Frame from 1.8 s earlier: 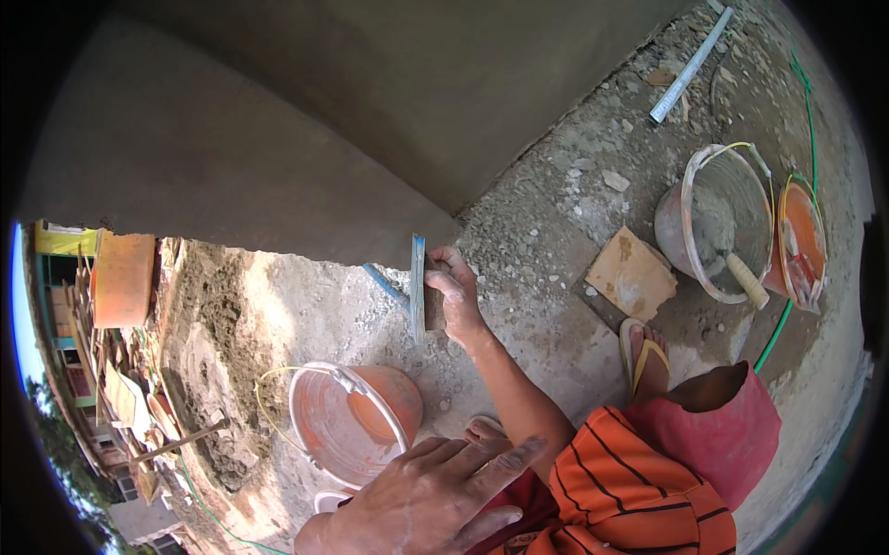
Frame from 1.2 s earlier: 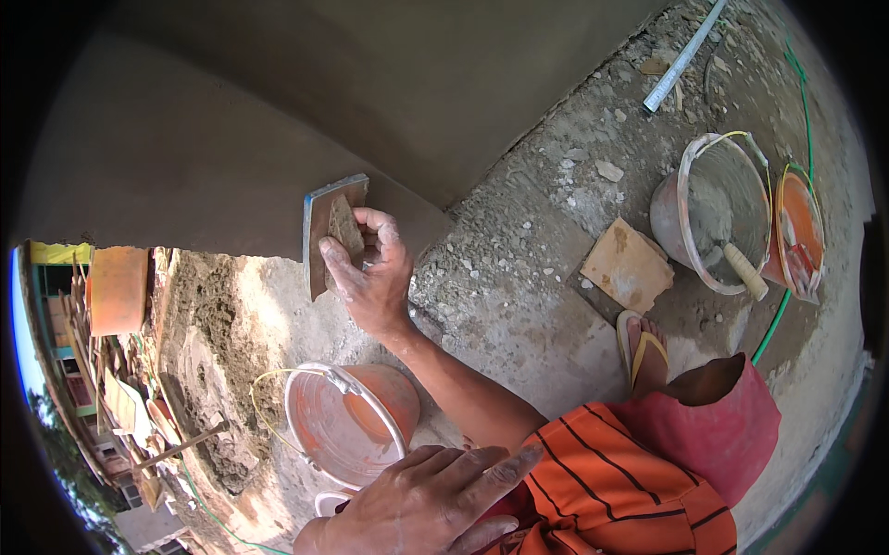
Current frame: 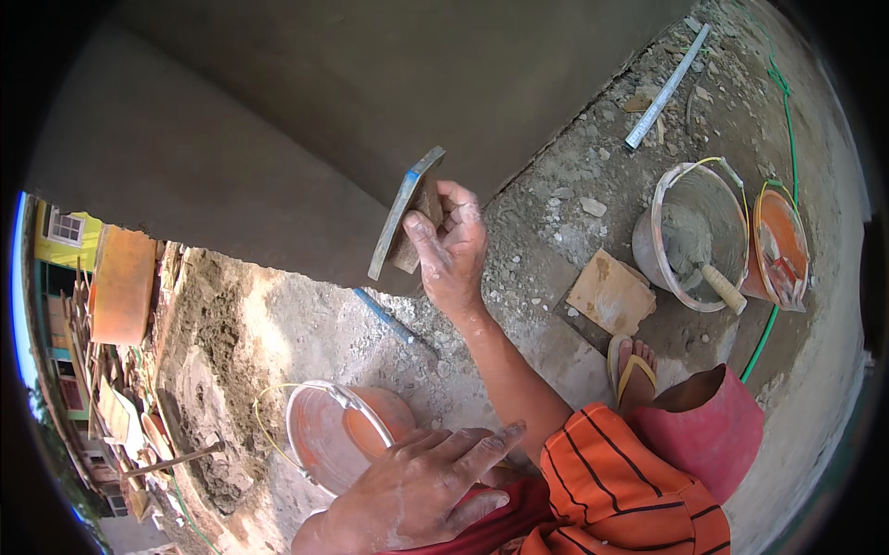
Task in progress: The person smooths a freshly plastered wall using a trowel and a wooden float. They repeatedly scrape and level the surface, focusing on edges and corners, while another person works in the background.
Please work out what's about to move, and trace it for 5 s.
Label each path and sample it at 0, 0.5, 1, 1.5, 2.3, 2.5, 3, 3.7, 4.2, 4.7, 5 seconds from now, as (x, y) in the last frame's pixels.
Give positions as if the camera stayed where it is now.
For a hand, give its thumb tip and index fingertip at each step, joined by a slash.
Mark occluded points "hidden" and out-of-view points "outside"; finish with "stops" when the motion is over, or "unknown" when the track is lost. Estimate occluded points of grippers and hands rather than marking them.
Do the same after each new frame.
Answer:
small wooden plastering float: (408, 215) (434, 273) (412, 268) (289, 291) hidden hidden (653, 135) (689, 240) (700, 234) (709, 237) (709, 237)
left hand: (507, 499)/(519, 421) (515, 466)/(525, 390) (518, 470)/(516, 393) (539, 434)/(536, 377) (527, 387)/(547, 366) (534, 383)/(553, 349) (527, 307)/(546, 227) (514, 371)/(525, 320) (470, 440)/(464, 406) (605, 477)/(604, 434) (591, 492)/(572, 460)
right hand: (416, 214)/(431, 188) (439, 261)/(446, 262) (417, 262)/(432, 261) (286, 321)/(305, 271) unknown

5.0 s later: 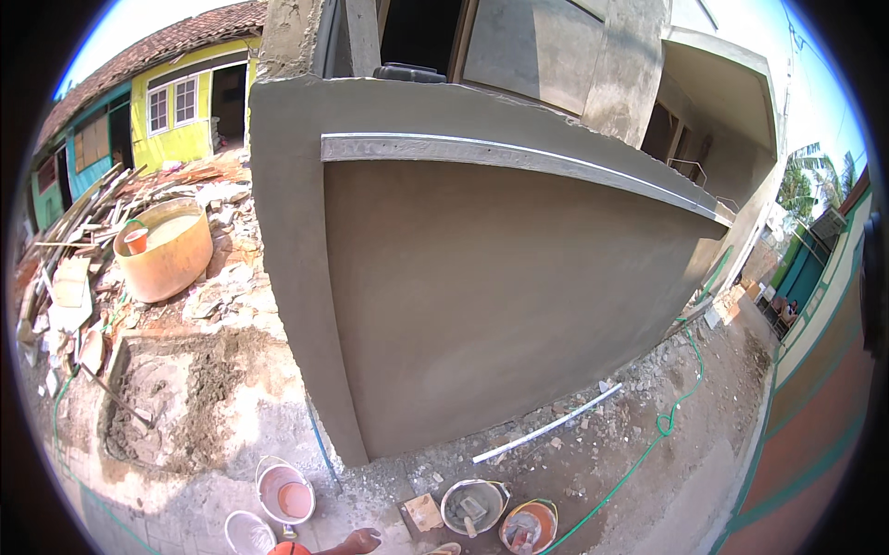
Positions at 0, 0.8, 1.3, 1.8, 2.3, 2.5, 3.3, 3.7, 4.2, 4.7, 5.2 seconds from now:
left hand: (376, 541)/(375, 534) outside outside (641, 502)/(636, 501) (632, 469)/(629, 469) (649, 456)/(646, 456) (712, 250)/(713, 246) (727, 213)/(732, 207) (726, 211)/(729, 204) stops
right hand: outside outside outside outside (720, 492)/(719, 492) (734, 434)/(733, 433) (703, 372)/(702, 371) (728, 230)/(725, 226) (728, 214)/(723, 214) (728, 211)/(725, 216) (728, 206)/(726, 211)

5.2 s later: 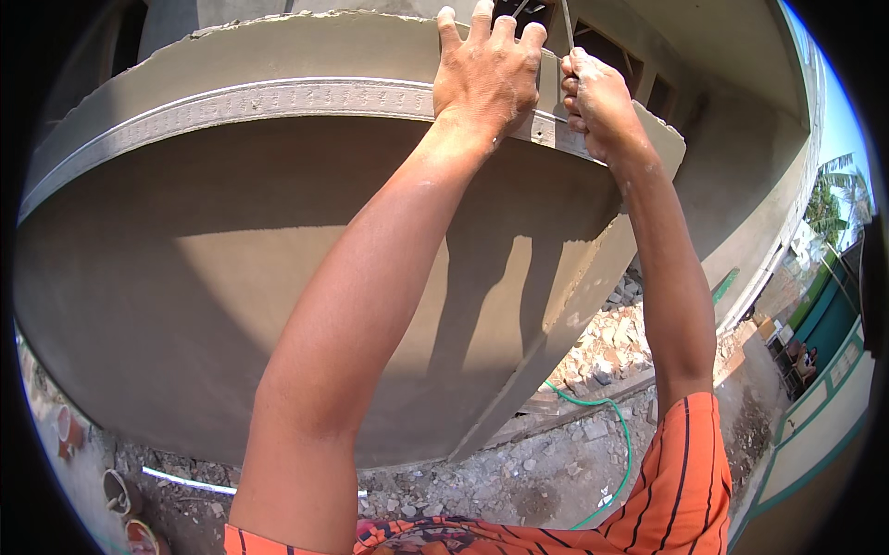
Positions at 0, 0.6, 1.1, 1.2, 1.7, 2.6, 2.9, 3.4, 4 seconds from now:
bent metal rod clamp: (567, 21) (563, 9) outside outside outside (764, 406) (754, 476) hidden hidden
left hand: (521, 60)/(529, 29) (513, 56)/(523, 38) (503, 70)/(523, 30) (508, 58)/(518, 37) (509, 59)/(520, 37) (510, 85)/(545, 48) (499, 132)/(546, 91) (485, 109)/(510, 67) (482, 102)/(506, 60)
right hand: (573, 50)/(563, 70) (574, 35)/(563, 52) (576, 34)/(572, 55) (571, 26)/(567, 48) (560, 10)/(561, 33) unknown

